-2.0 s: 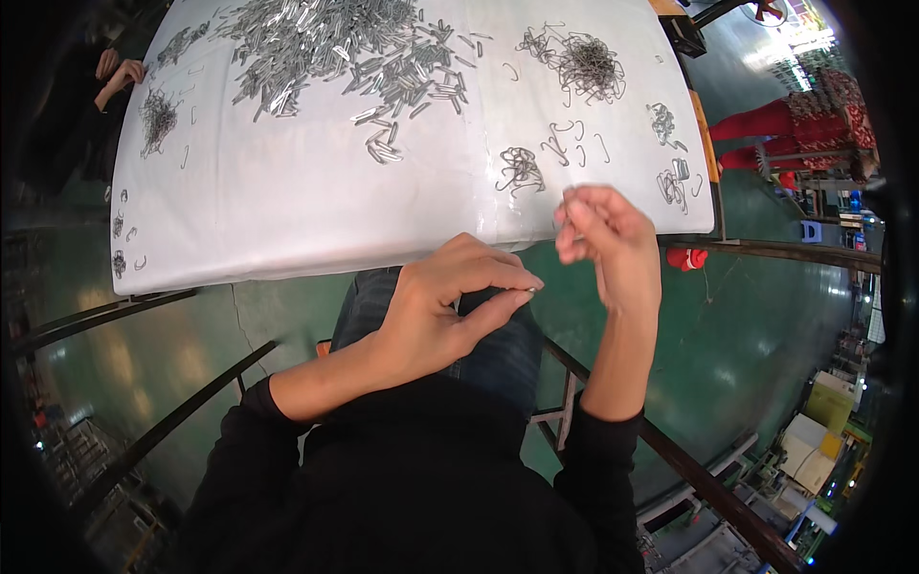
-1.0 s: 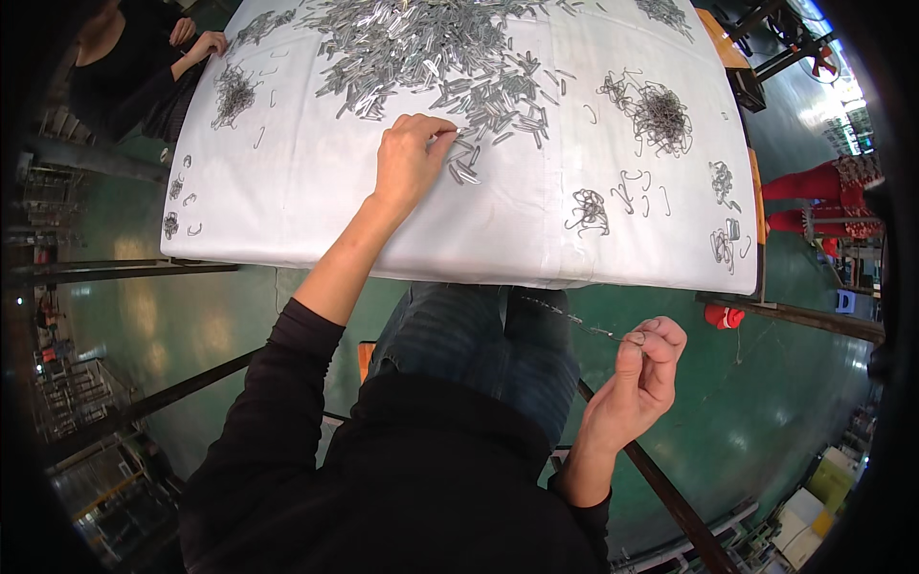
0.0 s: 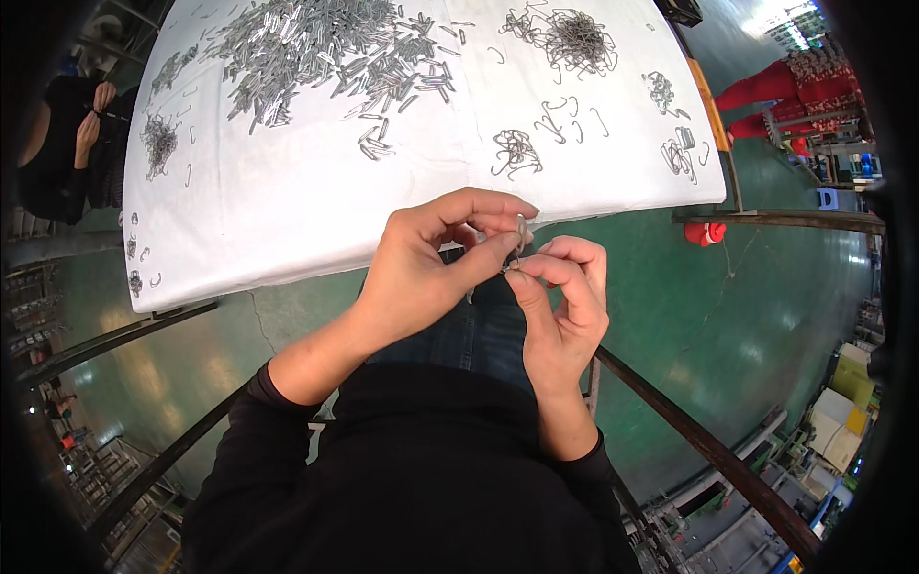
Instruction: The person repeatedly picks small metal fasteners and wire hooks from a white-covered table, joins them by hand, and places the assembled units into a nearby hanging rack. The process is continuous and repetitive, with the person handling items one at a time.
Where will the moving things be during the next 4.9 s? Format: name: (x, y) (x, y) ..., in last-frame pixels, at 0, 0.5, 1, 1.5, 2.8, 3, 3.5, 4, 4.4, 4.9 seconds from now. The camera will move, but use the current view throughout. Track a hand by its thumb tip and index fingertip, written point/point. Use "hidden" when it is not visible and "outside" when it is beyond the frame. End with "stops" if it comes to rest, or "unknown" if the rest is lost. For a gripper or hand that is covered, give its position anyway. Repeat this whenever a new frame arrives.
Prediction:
chain of linked metal clips and hooks: (508, 265) (513, 252) (531, 272) (527, 282) (525, 268) (500, 267) (502, 262) (534, 248) (533, 265) (530, 260)
wire hook: hidden hidden (564, 130) (564, 110) (578, 278) (576, 283) (535, 280) hidden hidden hidden
flat metal clip: (521, 230) (529, 248) hidden hidden hidden hidden hidden hidden hidden hidden
flat metal clip: hidden hidden hidden hidden hidden hidden (385, 120) (542, 242) hidden hidden
left hand: (510, 239)/(526, 210) (511, 257)/(523, 239) (519, 282)/(530, 269) (516, 291)/(527, 279) (520, 275)/(526, 243) (370, 126)/(368, 115) (381, 134)/(379, 130) (524, 258)/(527, 244) (519, 275)/(531, 258) (518, 271)/(530, 253)
right hand: (505, 271)/(519, 265) (513, 266)/(524, 259) (565, 132)/(569, 130) (557, 122)/(562, 125) (556, 281)/(569, 273) (562, 287)/(573, 282) (518, 282)/(532, 275) (518, 268)/(531, 262) (567, 222)/(569, 216) (551, 136)/(554, 133)

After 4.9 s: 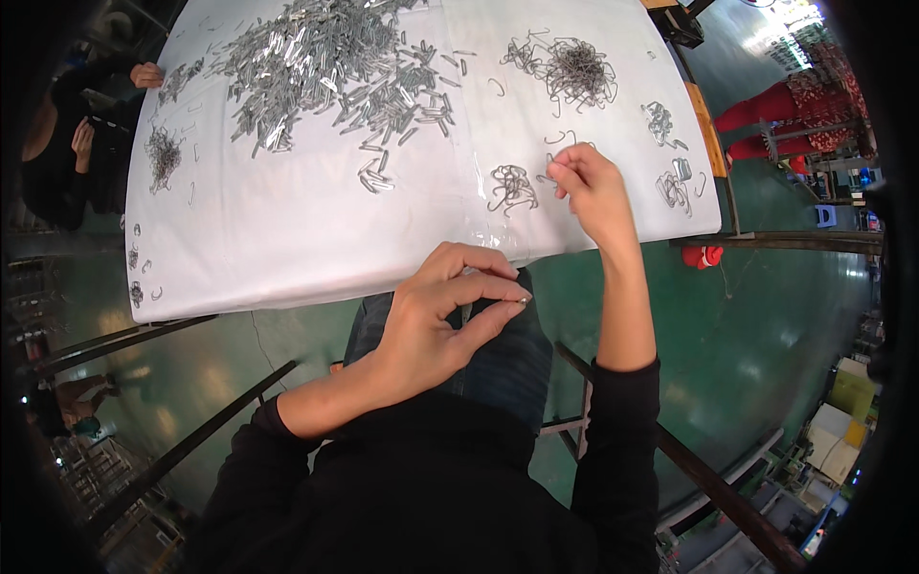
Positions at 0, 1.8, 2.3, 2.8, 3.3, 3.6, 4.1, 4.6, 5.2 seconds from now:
chain of linked metal clips and hooks: (521, 301) (500, 310) (529, 305) (544, 294) (529, 308) (513, 297) (529, 306) (495, 310) (491, 310)
wire hook: (550, 164) (528, 327) hidden hidden hidden hidden hidden hidden hidden
wire hook: hidden (597, 164) (597, 164) (597, 164) (573, 187) (526, 316) (491, 341) (504, 352) hidden
flat metal clip: hidden (458, 197) (543, 280) (547, 293) hidden hidden hidden hidden hidden
left hand: (509, 312)/(521, 296) (425, 191)/(427, 184) (525, 291)/(531, 279) (524, 305)/(534, 293) (528, 317)/(534, 303) (515, 304)/(522, 293) (520, 309)/(527, 295) (370, 171)/(374, 166) (351, 156)/(361, 138)
right hand: (548, 171)/(551, 167) (509, 330)/(527, 327) (517, 310)/(533, 308) (603, 207)/(606, 199) (587, 177)/(590, 184) (583, 295)/(586, 283) (558, 319)/(575, 310) (549, 331)/(565, 323) (505, 327)/(519, 320)

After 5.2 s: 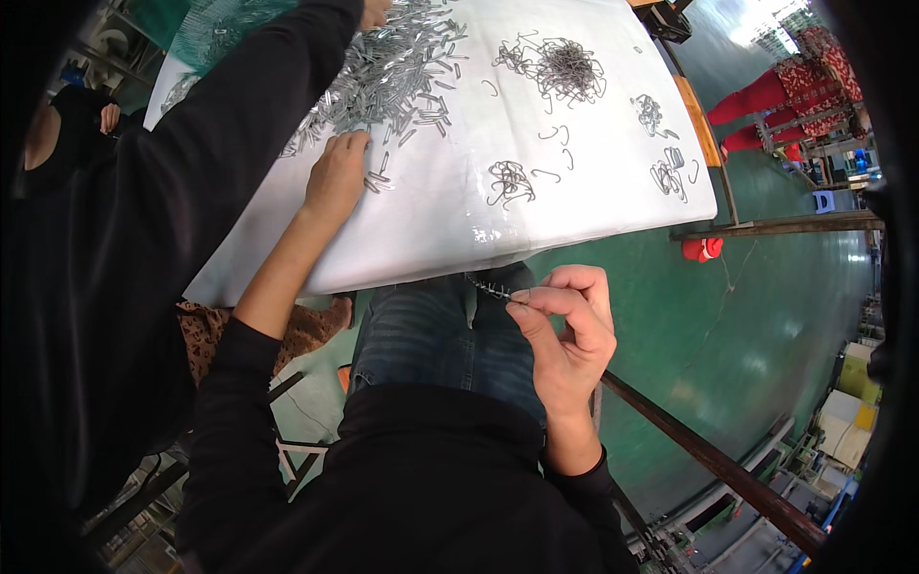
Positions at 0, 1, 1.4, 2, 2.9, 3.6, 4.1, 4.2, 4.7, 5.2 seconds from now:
chain of linked metal clips and hooks: (492, 288) (510, 290) (512, 309) (517, 315) (474, 268) (463, 266) (463, 267) (461, 266) (471, 274) (468, 272)
small tangle of wire hooks: (514, 56) (514, 56) (514, 56) (514, 56) (514, 56) (514, 56) (514, 56) (514, 56) (516, 59) (522, 109)
left hand: (355, 159)/(364, 142) (489, 299)/(500, 288) (492, 316)/(507, 299) (499, 325)/(513, 309) (515, 352)/(529, 336) (510, 351)/(524, 336) (514, 358)/(531, 337) (514, 360)/(531, 338) (517, 368)/(536, 345) (517, 362)/(533, 346)
right hand: (507, 305)/(520, 296) (545, 256)/(551, 236) (497, 122)/(504, 91) (562, 184)/(559, 172) (515, 177)/(533, 139) (533, 181)/(538, 147) (529, 179)/(537, 147) (513, 195)/(516, 162) (493, 89)/(502, 62) (554, 167)/(562, 133)

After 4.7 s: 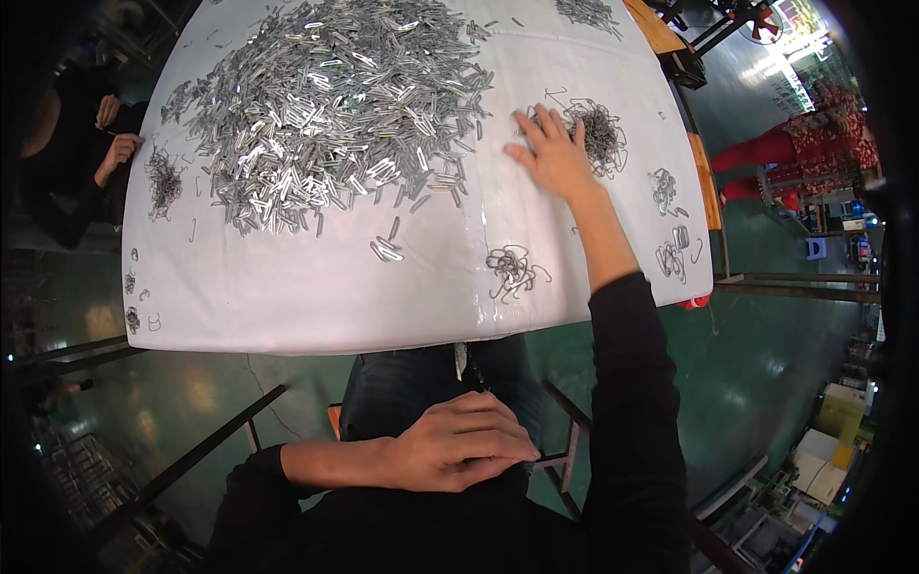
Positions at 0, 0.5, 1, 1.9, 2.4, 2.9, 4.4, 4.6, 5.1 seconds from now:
chain of linked metal clips and hooks: (478, 376) (474, 368) (475, 380) (523, 435) (518, 410) (519, 408) (515, 376) (525, 388) (519, 400)
wire hook: hidden hidden hidden (509, 191) (558, 402) (542, 410) hidden hidden hidden
small tangle of wire hooks: (540, 118) (539, 173) (542, 165) (555, 181) (564, 192) stops
left hand: (514, 463)/(534, 452) (513, 455)/(530, 449) (515, 464)/(532, 455) (508, 437)/(522, 432) (507, 412)/(516, 386) (512, 411)/(517, 383) (520, 393)/(528, 380) (513, 397)/(520, 385) (508, 406)/(519, 394)
right hand: (511, 147)/(523, 115) (564, 241)/(576, 204) (534, 176)/(551, 175) (512, 194)/(522, 191) (553, 411)/(555, 402) (531, 417)/(540, 412) (506, 387)/(517, 380) (542, 319)/(543, 304) (512, 170)/(521, 171)

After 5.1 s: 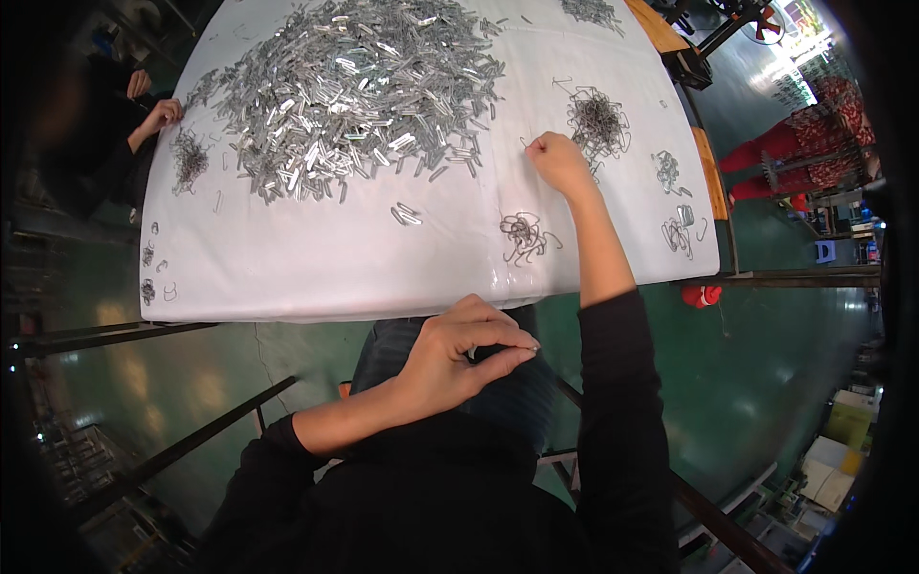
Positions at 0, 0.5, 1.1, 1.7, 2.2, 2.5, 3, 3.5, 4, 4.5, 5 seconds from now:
chain of linked metal clips and hooks: (533, 350) (547, 344) (562, 343) (518, 330) (495, 323) (514, 321) (526, 336) (535, 365) (545, 380) (550, 384) (557, 355)
wire hook: (526, 145) (551, 353) (557, 354) (547, 353) hidden hidden hidden hidden hidden hidden hidden
wire hook: hidden hidden hidden hidden hidden hidden hidden hidden (542, 156) (548, 171) (624, 277)
flat metal clip: hidden hidden hidden (405, 206) (530, 288) (535, 305) (538, 334) hidden hidden hidden hidden
left hand: (522, 358)/(532, 344) (521, 355)/(532, 345) (516, 338)/(522, 323) (399, 203)/(394, 197) (516, 297)/(520, 286) (520, 314)/(526, 304) (520, 338)/(534, 327) (528, 371)/(540, 361) (527, 380)/(542, 370) (528, 379)/(542, 369) (553, 362)/(566, 349)
right hand: (523, 151)/(532, 153) (567, 346)/(568, 342) (558, 353)/(564, 349) (536, 353)/(549, 348) (511, 337)/(522, 334) (516, 336)/(526, 332) (532, 339)/(542, 325) (594, 216)/(599, 214) (552, 161)/(552, 160) (551, 175)/(554, 172) (612, 299)/(608, 291)

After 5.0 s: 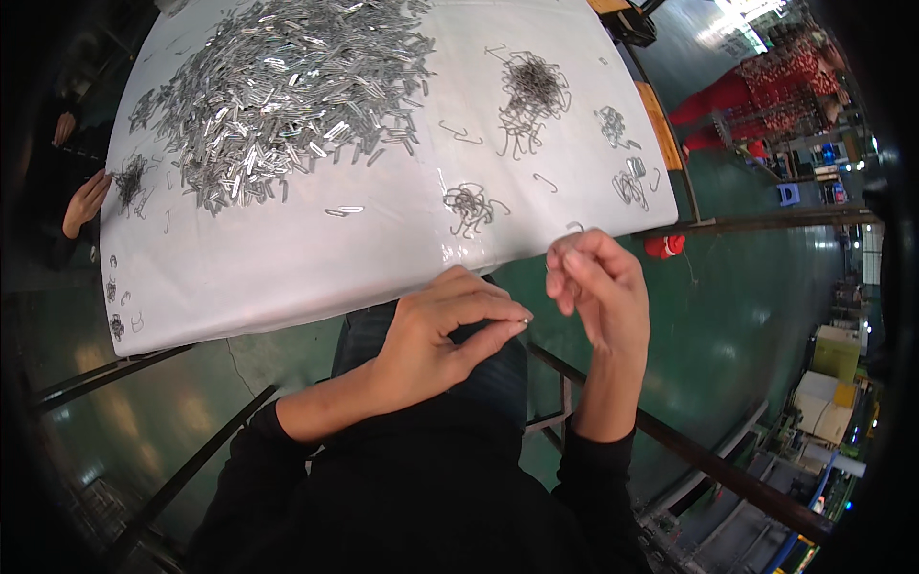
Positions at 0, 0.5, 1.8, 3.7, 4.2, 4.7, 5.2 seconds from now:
chain of linked metal clips and hooks: (523, 321) (545, 313) (738, 476) (702, 568) (702, 568) (691, 526) (691, 524)
wire hook: (574, 234) (593, 317) hidden hidden hidden hidden hidden
left hand: (512, 329)/(523, 315) (550, 330)/(561, 318) (620, 297)/(645, 292) (604, 319)/(622, 319) (613, 346)/(628, 343) (605, 359)/(619, 354) (604, 362)/(615, 358)
right hand: (565, 257)/(560, 250) (582, 336)/(588, 330) unknown

